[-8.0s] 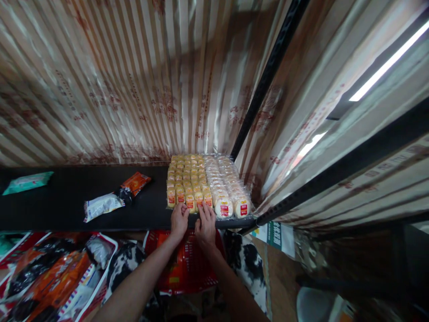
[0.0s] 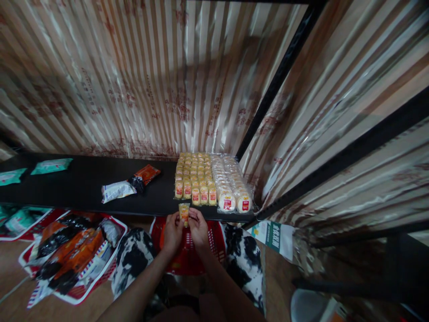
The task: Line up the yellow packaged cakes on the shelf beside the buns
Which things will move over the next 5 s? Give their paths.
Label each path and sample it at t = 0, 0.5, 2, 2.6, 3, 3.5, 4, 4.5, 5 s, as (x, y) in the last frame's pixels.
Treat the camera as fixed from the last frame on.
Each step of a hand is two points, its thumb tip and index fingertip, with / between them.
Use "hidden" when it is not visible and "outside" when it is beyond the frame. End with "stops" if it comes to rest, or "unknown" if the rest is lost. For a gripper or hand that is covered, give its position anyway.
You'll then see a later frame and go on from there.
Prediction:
yellow packaged cake with red label: (184, 214) (185, 203) (189, 195) stops
left hand: (181, 219)/(182, 214) (182, 207)/(182, 203) (186, 200)/(186, 194) (185, 201)/(186, 197) (185, 200)/(186, 197) (184, 200)/(186, 199) stops
right hand: (189, 218)/(189, 210) (190, 214)/(189, 203) (192, 202)/(189, 191) stops

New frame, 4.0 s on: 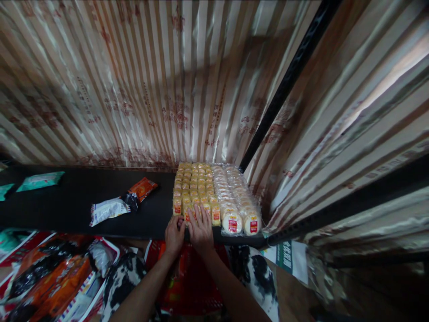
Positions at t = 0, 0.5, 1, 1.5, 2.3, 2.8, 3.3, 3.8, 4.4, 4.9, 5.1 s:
left hand: (183, 222)/(184, 220) (184, 222)/(184, 220) (184, 221)/(184, 220) (184, 221)/(184, 219) (184, 222)/(184, 221) (185, 222)/(185, 220) (185, 221)/(185, 220) (178, 221)/(180, 218) (177, 210)/(171, 203) stops
right hand: (189, 222)/(188, 209) (189, 222)/(190, 209) (189, 221)/(190, 208) (189, 221)/(191, 208) (201, 223)/(202, 209) (193, 223)/(192, 208) (190, 221)/(189, 207) stops

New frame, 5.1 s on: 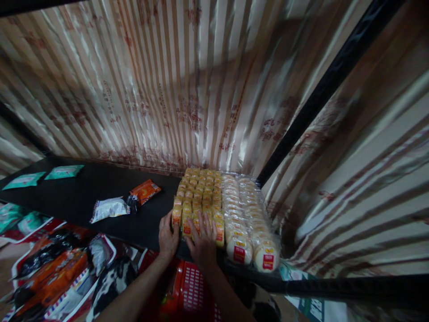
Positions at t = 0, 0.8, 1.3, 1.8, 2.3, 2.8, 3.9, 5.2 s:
left hand: (174, 222)/(173, 212) (179, 208)/(177, 200) (173, 190)/(177, 186) (177, 189)/(183, 186) (177, 190)/(183, 186) (176, 190)/(180, 184) (183, 169)/(188, 168) (208, 180)/(210, 175)
right hand: (188, 234)/(188, 219) (186, 233)/(188, 219) (186, 234)/(188, 219) (186, 235)/(188, 219) (187, 233)/(188, 218) (188, 232)/(189, 217) (187, 232)/(190, 217) (209, 226)/(210, 212)

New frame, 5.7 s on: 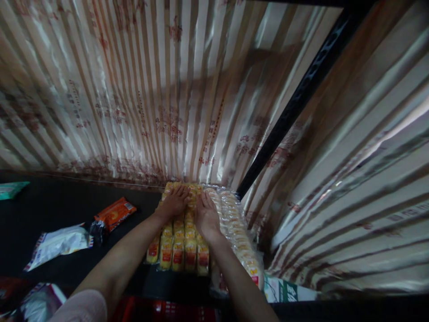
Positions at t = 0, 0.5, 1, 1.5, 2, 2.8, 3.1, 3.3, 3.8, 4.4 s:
left hand: (190, 200)/(191, 192) (188, 200)/(190, 191) (186, 201)/(187, 192) (186, 199)/(186, 190) (185, 199)/(185, 191) (184, 195)/(184, 187) (184, 195)/(185, 189) (184, 195)/(185, 188) (184, 198)/(185, 191) (183, 201)/(184, 194)
right hand: (197, 207)/(196, 195) (190, 200)/(191, 191) (189, 199)/(190, 190) (188, 198)/(190, 189) (187, 198)/(189, 189) (186, 194)/(187, 188) (186, 194)/(187, 188) (186, 194)/(187, 188) (185, 197)/(187, 190) (185, 201)/(187, 193)

